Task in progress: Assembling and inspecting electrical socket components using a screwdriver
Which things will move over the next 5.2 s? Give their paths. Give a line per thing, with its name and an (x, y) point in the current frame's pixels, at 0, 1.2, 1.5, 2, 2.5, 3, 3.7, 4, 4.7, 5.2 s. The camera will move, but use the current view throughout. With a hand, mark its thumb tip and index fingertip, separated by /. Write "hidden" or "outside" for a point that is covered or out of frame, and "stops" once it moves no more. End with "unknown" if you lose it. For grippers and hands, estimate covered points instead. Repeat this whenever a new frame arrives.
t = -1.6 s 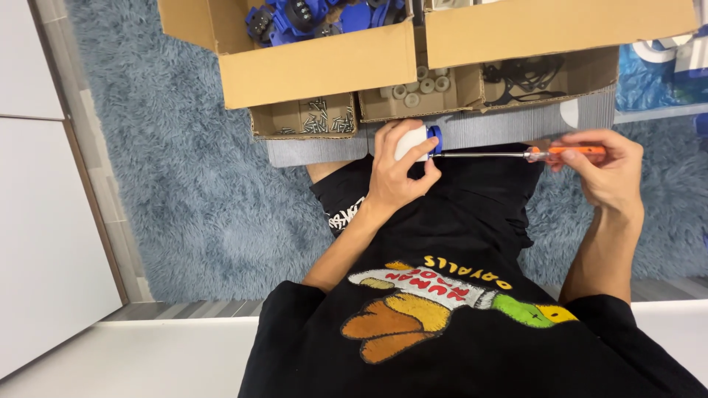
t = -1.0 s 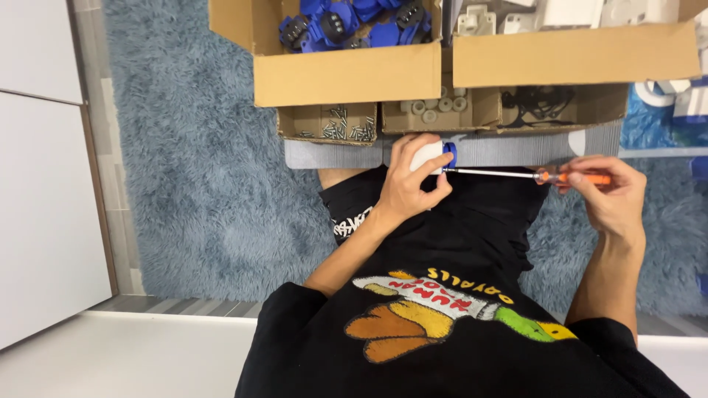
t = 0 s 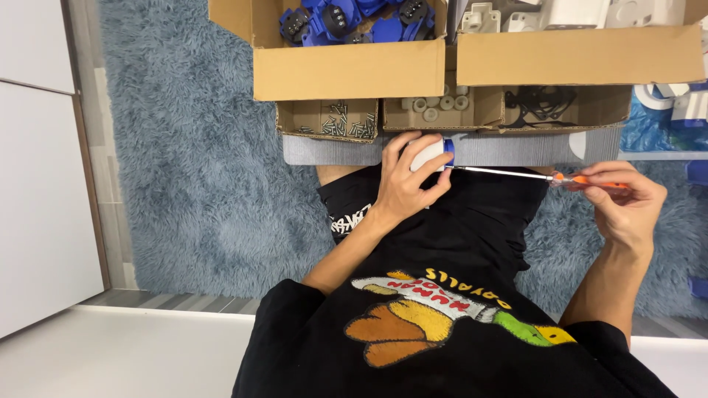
orange-handled screwdriver: (553, 179) (567, 184) (566, 173) (563, 177) (556, 180) (550, 184) (543, 186) stops
left hand: (447, 165)/(449, 156) (409, 165)/(396, 164) (444, 176)/(425, 152) (444, 178)/(432, 147) (448, 180)/(433, 166) (442, 172)/(447, 163) (447, 172)/(451, 162) stops
right hand: (587, 189)/(592, 179) (606, 199)/(615, 189) (618, 185)/(616, 174) (624, 176)/(618, 170) (615, 177)/(609, 172) (603, 179)/(600, 175) (577, 183)/(578, 178) (568, 196)/(582, 183) (572, 189)/(578, 179) (574, 177)/(570, 176)

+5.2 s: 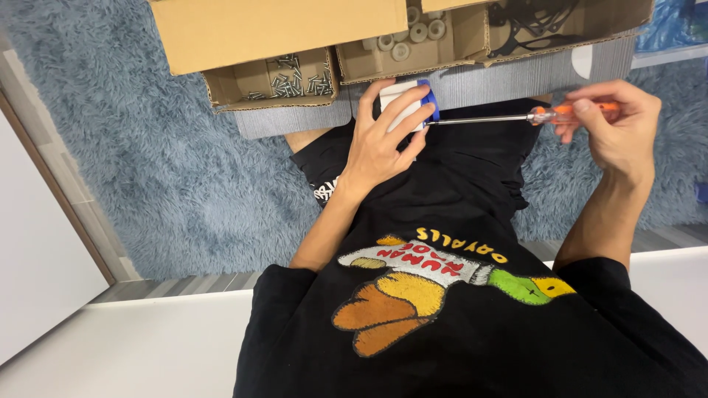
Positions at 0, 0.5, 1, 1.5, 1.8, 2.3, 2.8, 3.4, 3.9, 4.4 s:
right hand: (574, 100)/(570, 98) (568, 113)/(572, 92) (566, 119)/(586, 97) (572, 102)/(575, 94) (570, 118)/(589, 98) (571, 107)/(576, 97) (576, 99)/(569, 94) (576, 99)/(568, 95) (572, 110)/(566, 90) (569, 121)/(583, 104)

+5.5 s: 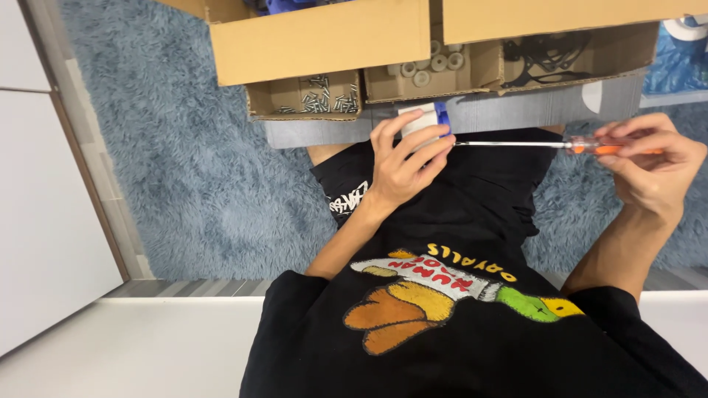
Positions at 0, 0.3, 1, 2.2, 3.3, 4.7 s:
orange-handled screwdriver: (571, 145) (576, 123) (539, 114) (540, 106) stops
white socket housing: (419, 126) (417, 129) (423, 129) (433, 134) (429, 123) (429, 123)
blue socket with flip lid: (444, 119) (443, 123) (443, 120) (432, 137) (446, 132) (340, 33)
left hand: (447, 141)/(450, 140) (382, 130)/(383, 126) (448, 162)/(450, 134) (451, 155)/(446, 120) (448, 159)/(451, 129) (295, 54)/(326, 32)
right hand: (598, 158)/(620, 150) (601, 137)/(623, 129) (561, 122)/(577, 108) (436, 152)/(451, 121) (464, 117)/(460, 108) (483, 134)/(483, 118)

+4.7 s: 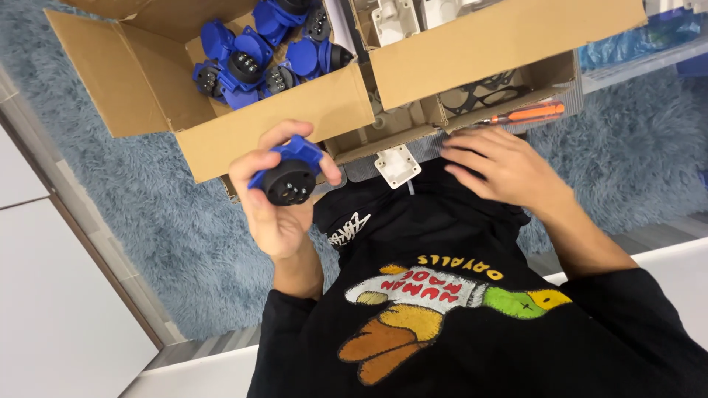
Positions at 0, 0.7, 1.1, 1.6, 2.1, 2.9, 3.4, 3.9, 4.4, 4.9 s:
orange-handled screwdriver: (500, 118) (538, 139) (509, 109) (503, 85) (478, 90) (479, 96) (493, 92) (485, 94) (469, 103) (464, 109)
blue socket with flip lid: (288, 174) (277, 168) (299, 153) (304, 142) (310, 140) (298, 141) (312, 132) (306, 123) (291, 130) (304, 129)
left hand: (255, 191)/(277, 162) (234, 178)/(281, 147) (265, 155)/(306, 124) (280, 130)/(321, 108) (289, 122)/(324, 104) (275, 128)/(310, 104) (278, 111)/(327, 101) (281, 108)/(314, 87) (262, 114)/(302, 92) (270, 115)/(313, 93)
right hand: (450, 168)/(446, 154) (519, 136)/(495, 142) (479, 104)/(436, 125) (442, 90)/(406, 109) (456, 78)/(402, 105) (424, 101)/(394, 118) (420, 117)/(383, 118) (423, 96)/(389, 112) (427, 98)/(383, 119) (429, 101)/(384, 125)

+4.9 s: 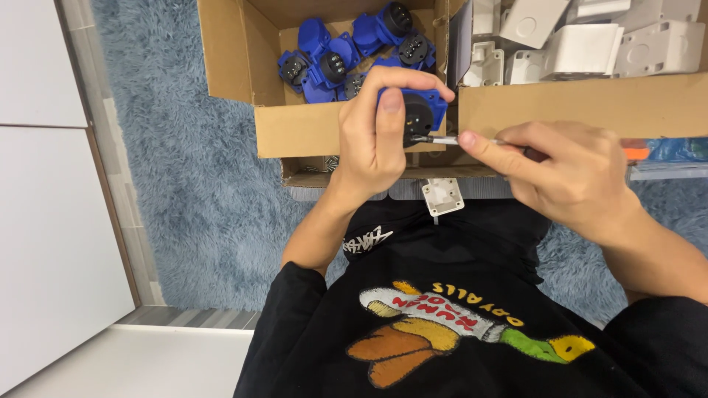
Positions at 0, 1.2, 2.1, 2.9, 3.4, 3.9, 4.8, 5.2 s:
orange-handled screwdriver: (537, 146) (535, 164) (522, 179) (650, 121) (538, 224) (566, 223) (572, 217) (583, 217)
blue socket with flip lid: (413, 115) (439, 124) (460, 145) (467, 157) (462, 175) (466, 152) (469, 153) (479, 153)
left hand: (395, 93)/(428, 86) (430, 126)/(451, 98) (428, 122)/(464, 111) (434, 127)/(465, 147) (427, 159)/(465, 140) (464, 181)/(474, 133) (461, 177)/(467, 124) (479, 189)/(468, 133)
right hand: (512, 129)/(466, 137) (469, 172)/(499, 109) (445, 169)/(480, 117) (552, 128)/(522, 126) (453, 213)/(491, 152) (487, 197)/(511, 134) (497, 168)/(502, 132) (501, 171)/(512, 121)

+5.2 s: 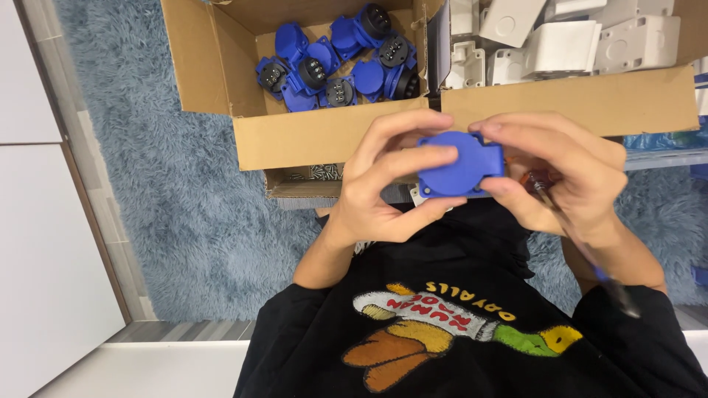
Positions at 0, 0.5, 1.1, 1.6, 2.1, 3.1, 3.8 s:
orange-handled screwdriver: (566, 227) (559, 219) (567, 229) (569, 230) (568, 225) (569, 233) (552, 232)
blue socket with flip lid: (460, 165) (457, 163) (450, 161) (459, 168) (461, 162) (454, 162) (287, 140)
left hand: (463, 202)/(448, 148) (448, 182)/(452, 146) (451, 191)/(444, 131) (451, 209)/(442, 118) (451, 199)/(440, 136) (442, 188)/(455, 145) (287, 141)/(279, 99)
right hand: (484, 181)/(493, 130) (494, 188)/(498, 131) (494, 182)/(496, 139) (494, 167)/(498, 149) (491, 181)/(500, 142) (484, 177)/(491, 156) (474, 195)/(476, 173)

